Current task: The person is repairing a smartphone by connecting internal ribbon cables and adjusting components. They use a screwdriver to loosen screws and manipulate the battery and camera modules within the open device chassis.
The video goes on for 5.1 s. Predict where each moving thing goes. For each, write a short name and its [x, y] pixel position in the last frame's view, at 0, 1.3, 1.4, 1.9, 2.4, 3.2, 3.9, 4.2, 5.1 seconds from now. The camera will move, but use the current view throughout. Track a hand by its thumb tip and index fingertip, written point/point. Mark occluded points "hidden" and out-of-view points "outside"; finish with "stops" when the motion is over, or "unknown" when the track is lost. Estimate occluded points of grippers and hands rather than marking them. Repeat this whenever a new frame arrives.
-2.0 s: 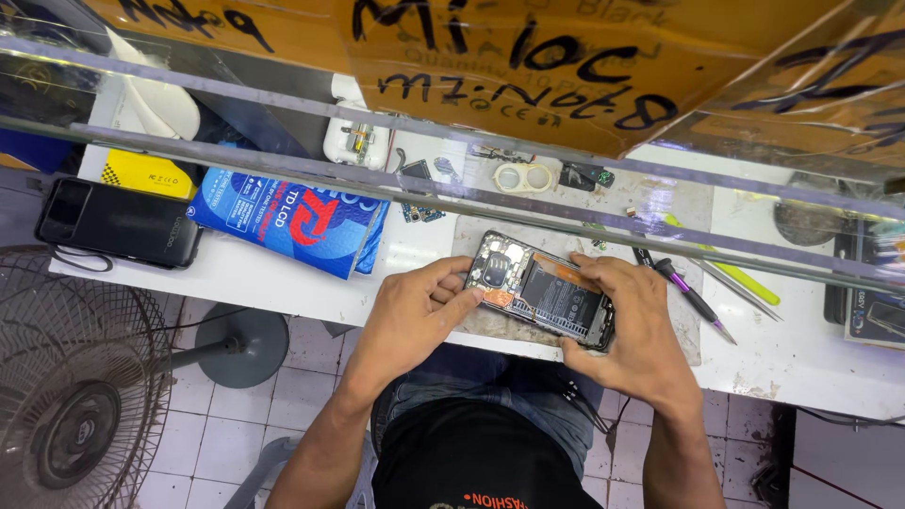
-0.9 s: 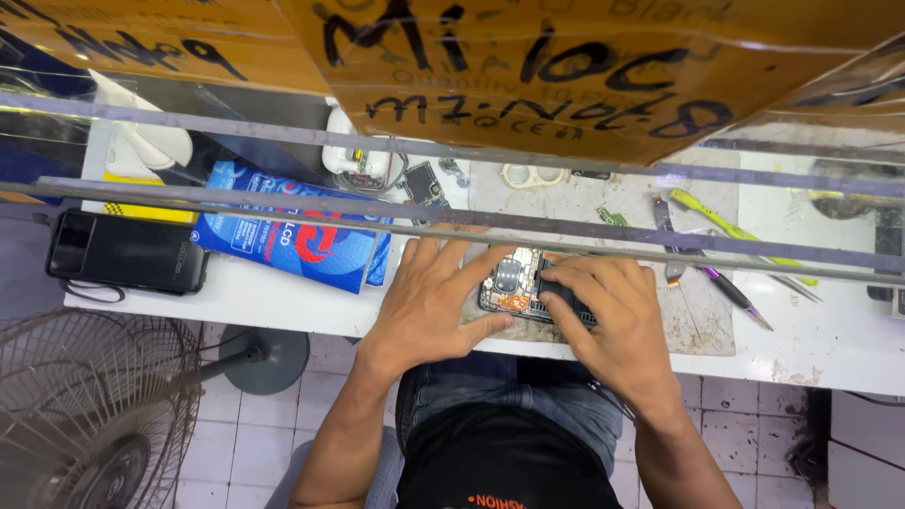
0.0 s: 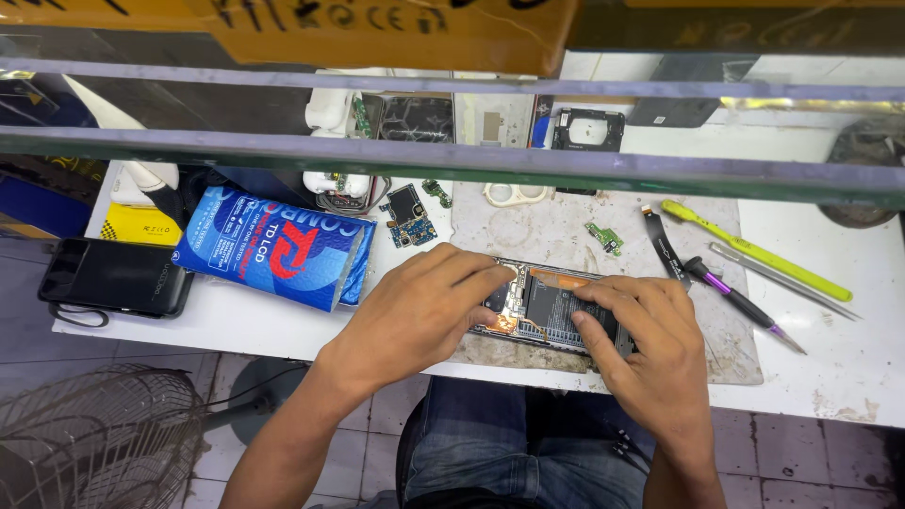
open smartphone with exposed battery: [549, 307] [519, 298] [518, 298] [533, 304] [535, 303] [549, 303] stops
left hand: [490, 324]/[506, 271] [468, 319]/[472, 266] [469, 319]/[472, 266] [474, 321]/[484, 271] [477, 320]/[485, 271] [480, 321]/[488, 271] [481, 317]/[491, 271] [481, 317]/[491, 271] [473, 296]/[477, 255]
right hand: [580, 319]/[585, 292] [506, 298]/[505, 299] [508, 298]/[507, 300] [527, 292]/[525, 277] [523, 285]/[516, 281] [521, 296]/[512, 288] [518, 286]/[511, 281] [526, 291]/[515, 285] [559, 294]/[557, 275]

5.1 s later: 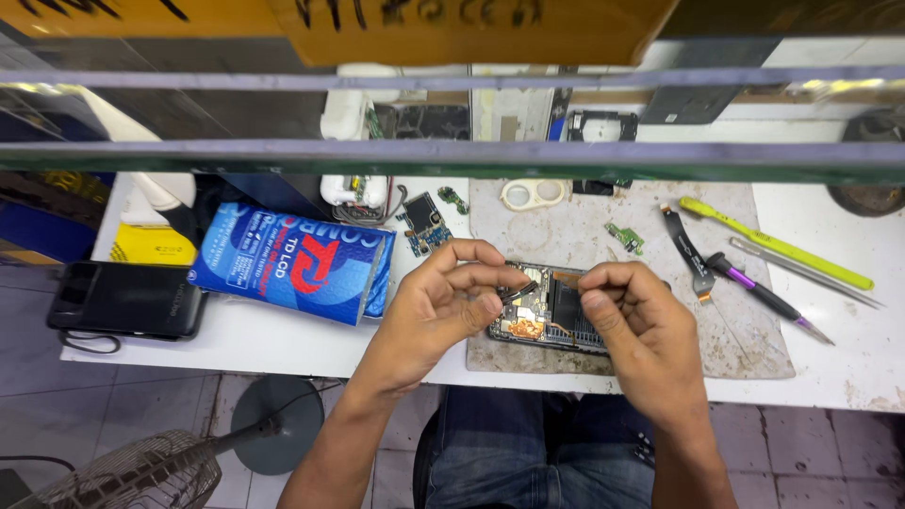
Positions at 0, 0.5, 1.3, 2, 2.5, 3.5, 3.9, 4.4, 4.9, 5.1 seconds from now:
small camera module: [519, 291] [604, 226] hidden hidden hidden hidden hidden hidden hidden hidden
left hand: [500, 302]/[501, 261] [498, 311]/[484, 273] [477, 315]/[471, 291] [478, 312]/[483, 273] [491, 316]/[481, 260] [489, 339]/[485, 270] [493, 347]/[487, 269] [486, 339]/[482, 275] [475, 335]/[474, 318] [475, 340]/[487, 314]
right hand: [584, 297]/[580, 279] [611, 241]/[615, 217] [617, 145]/[596, 124] [572, 356]/[573, 275] [580, 364]/[610, 304] [574, 362]/[618, 312] [578, 361]/[623, 310] [579, 359]/[628, 308] [576, 355]/[630, 314] [576, 353]/[629, 315]

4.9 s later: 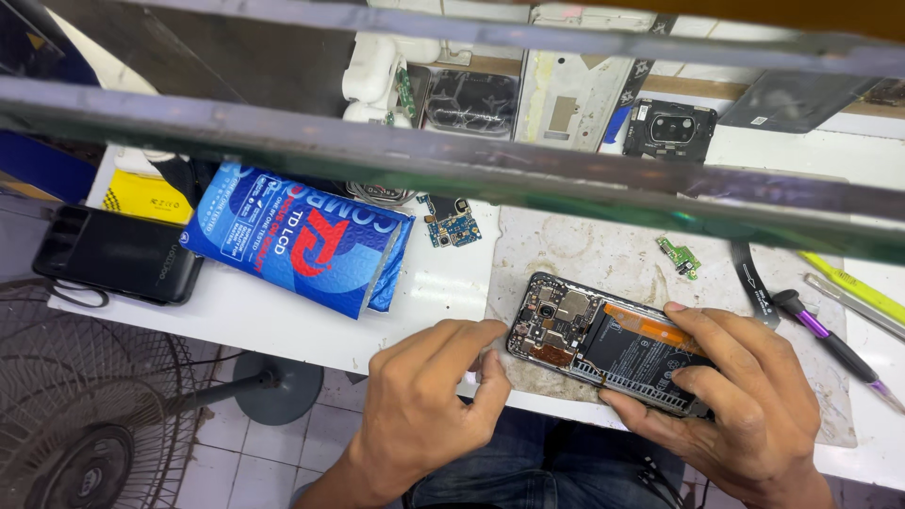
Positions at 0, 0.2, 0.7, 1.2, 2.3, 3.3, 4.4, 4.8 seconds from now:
left hand: [497, 355]/[499, 335] [497, 360]/[516, 335] [510, 346]/[486, 342] [492, 347]/[495, 337] [477, 506]/[468, 494] [518, 382]/[514, 372] [502, 400]/[499, 366] [470, 372]/[472, 362]

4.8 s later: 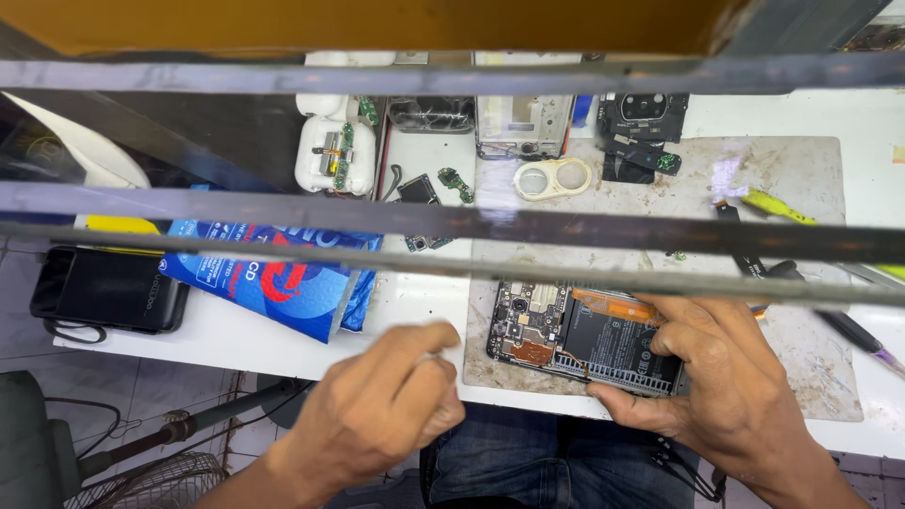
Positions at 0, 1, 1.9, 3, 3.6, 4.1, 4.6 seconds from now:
left hand: [444, 373]/[441, 364] [429, 379]/[440, 374] [493, 319]/[484, 298] [408, 335]/[379, 353] [492, 310]/[479, 308] [503, 312]/[486, 306] [364, 304]/[355, 309]
right hand: [600, 386]/[664, 336] [598, 382]/[658, 335] [591, 380]/[661, 355] stops

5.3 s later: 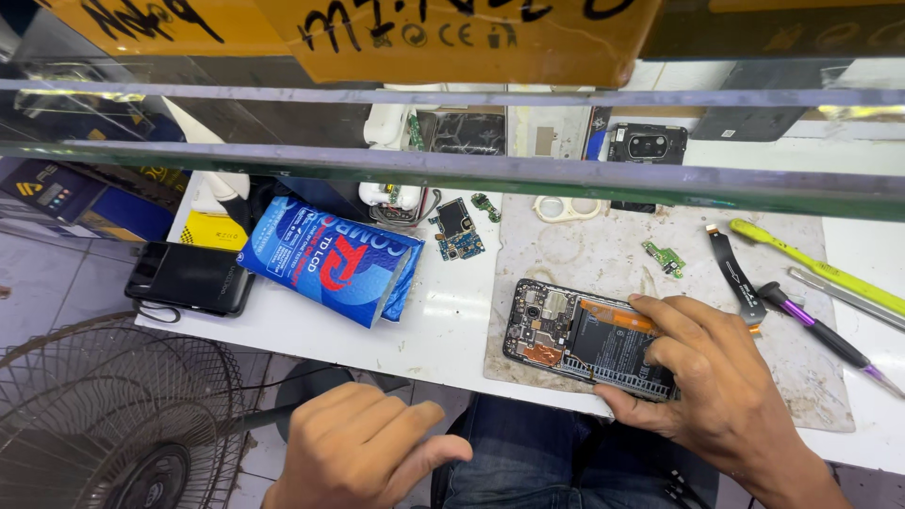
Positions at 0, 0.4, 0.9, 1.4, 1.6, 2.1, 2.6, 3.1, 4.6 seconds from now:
left hand: [458, 445]/[446, 393] [519, 369]/[496, 277] [512, 371]/[495, 282] [506, 353]/[501, 278] [506, 347]/[501, 277] [511, 334]/[511, 287] [525, 355]/[512, 283] [531, 369]/[512, 285] [506, 368]/[513, 281]
right hand: [607, 387]/[658, 350] [606, 388]/[658, 352] [604, 388]/[653, 347] [607, 388]/[660, 348] [609, 389]/[664, 350] [606, 390]/[661, 355] [608, 386]/[659, 343] [609, 384]/[650, 335] [608, 386]/[646, 326]

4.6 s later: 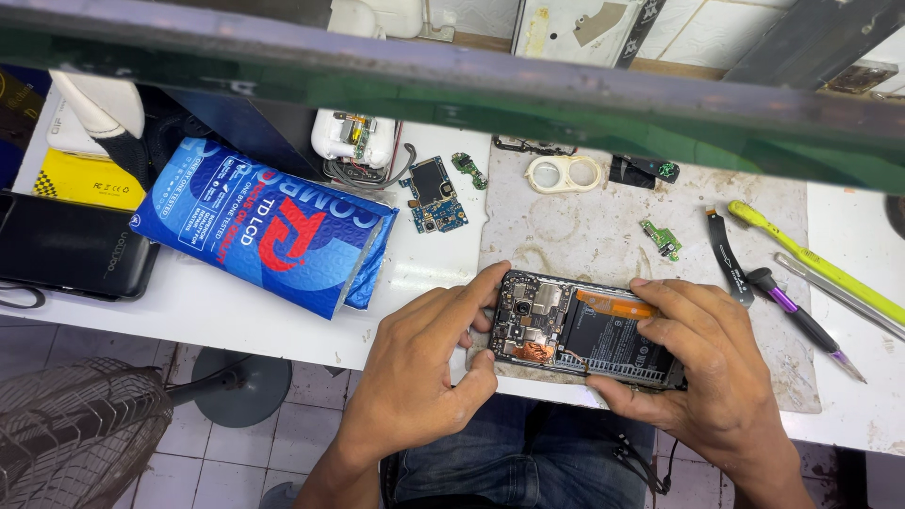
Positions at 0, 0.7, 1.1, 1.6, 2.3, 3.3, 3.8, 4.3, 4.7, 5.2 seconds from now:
open smartphone with exposed battery: [588, 329] [592, 331] [597, 332] [593, 332] [596, 334] [585, 328] [568, 326] [593, 329] [588, 328] [583, 327]
left hand: [484, 361]/[501, 260] [543, 381]/[556, 354] [536, 366]/[552, 350] [520, 370]/[526, 359] [531, 377]/[550, 357] [483, 404]/[461, 344] [516, 375]/[494, 255] [531, 373]/[513, 255] [534, 376]/[506, 257] [524, 376]/[503, 257]
right hand: [591, 379]/[651, 322] [597, 382]/[650, 322] [600, 384]/[652, 324] [599, 384]/[646, 322] [601, 387]/[650, 323] [592, 379]/[648, 325] [651, 354]/[696, 300] [711, 336]/[729, 318] [581, 392]/[589, 369] [584, 360]/[585, 349]

